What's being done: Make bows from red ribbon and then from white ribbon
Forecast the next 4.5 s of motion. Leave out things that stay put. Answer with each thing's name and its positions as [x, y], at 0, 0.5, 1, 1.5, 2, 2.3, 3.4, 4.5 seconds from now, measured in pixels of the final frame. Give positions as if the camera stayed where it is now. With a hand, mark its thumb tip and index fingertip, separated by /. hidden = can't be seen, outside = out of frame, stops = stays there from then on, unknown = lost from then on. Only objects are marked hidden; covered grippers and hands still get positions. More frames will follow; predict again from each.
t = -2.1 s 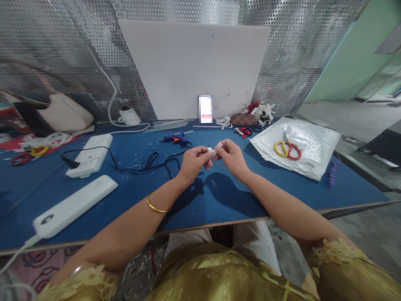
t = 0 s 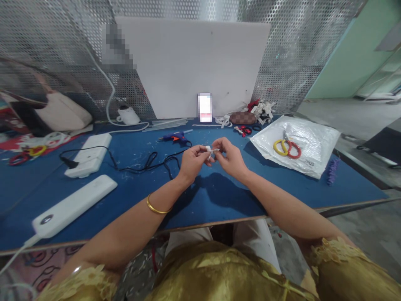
left hand: [213, 153]/[211, 153] [213, 150]/[208, 150] [214, 149]/[211, 152] [207, 146]/[205, 151] [206, 145]/[204, 149] [210, 145]/[209, 151] [215, 149]/[209, 154] [212, 146]/[211, 154]
right hand: [217, 153]/[214, 149] [215, 148]/[216, 146] [214, 148]/[217, 147] [220, 143]/[223, 143] [218, 144]/[218, 151] [215, 149]/[217, 154] [217, 150]/[224, 155] [211, 153]/[215, 153]

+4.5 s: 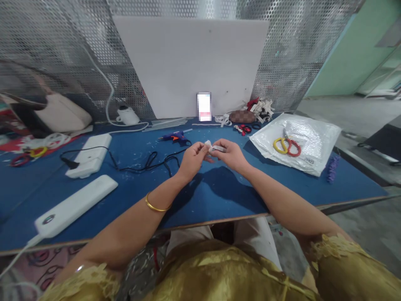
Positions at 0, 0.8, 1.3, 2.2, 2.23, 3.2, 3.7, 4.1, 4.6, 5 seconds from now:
left hand: [211, 145]/[210, 153] [210, 154]/[212, 142] [209, 152]/[211, 140] [212, 147]/[210, 151] [212, 147]/[210, 151] [210, 146]/[206, 151] [213, 148]/[211, 153] [211, 151]/[206, 154] [209, 144]/[207, 153] [212, 152]/[209, 156]
right hand: [211, 152]/[215, 152] [213, 151]/[213, 152] [216, 148]/[216, 150] [214, 148]/[215, 153] [214, 149]/[215, 153] [217, 147]/[210, 149] [206, 154]/[209, 162] [209, 159]/[209, 163] [212, 152]/[212, 159] [209, 151]/[211, 151]

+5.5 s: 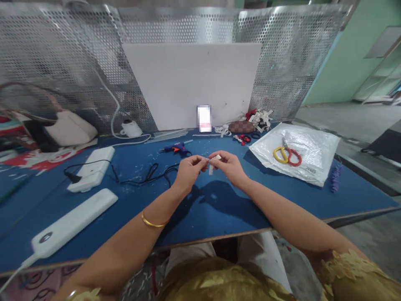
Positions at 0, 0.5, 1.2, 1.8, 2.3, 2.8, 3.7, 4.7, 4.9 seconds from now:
right hand: [210, 162]/[210, 161] [208, 162]/[211, 170] [213, 157]/[215, 164] [212, 158]/[212, 164] [209, 160]/[211, 166] [209, 165]/[210, 169] [212, 160]/[213, 164] [209, 162]/[211, 168] [206, 165]/[211, 173]

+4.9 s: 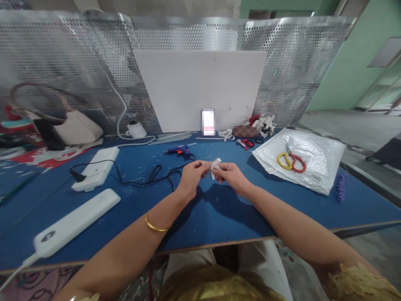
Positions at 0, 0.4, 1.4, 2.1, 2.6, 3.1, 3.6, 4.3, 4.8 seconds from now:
left hand: [214, 164]/[212, 166] [215, 165]/[211, 169] [215, 165]/[211, 170] [214, 166]/[207, 173] [216, 166]/[213, 167] stops
right hand: [211, 169]/[215, 177] [211, 171]/[218, 180] [217, 160]/[215, 174] [212, 174]/[219, 180] [210, 172]/[214, 180] [218, 162]/[219, 164] stops

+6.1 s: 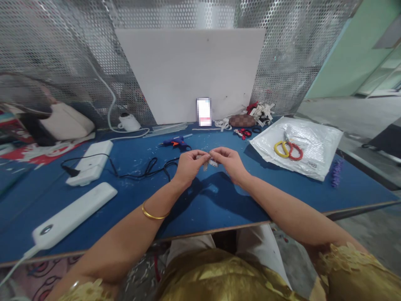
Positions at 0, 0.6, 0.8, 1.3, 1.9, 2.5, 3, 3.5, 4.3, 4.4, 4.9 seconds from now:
left hand: [213, 155]/[210, 158] [211, 154]/[211, 156] [213, 155]/[210, 158] [207, 150]/[207, 152] [212, 153]/[211, 155] [209, 152]/[209, 155] [208, 154]/[210, 155] [210, 153]/[208, 153] [213, 155]/[209, 164] stops

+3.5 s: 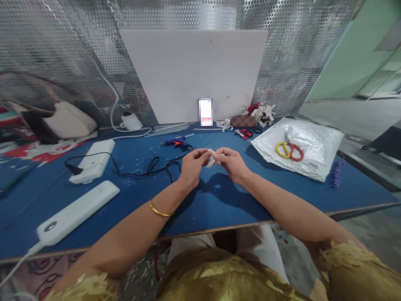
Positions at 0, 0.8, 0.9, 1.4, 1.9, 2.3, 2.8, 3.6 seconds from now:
left hand: [212, 153]/[210, 153] [215, 155]/[211, 163] [215, 156]/[212, 163] [215, 155]/[211, 163] [211, 151]/[212, 158] [213, 154]/[211, 159] [214, 154]/[211, 162] [215, 156]/[210, 162]

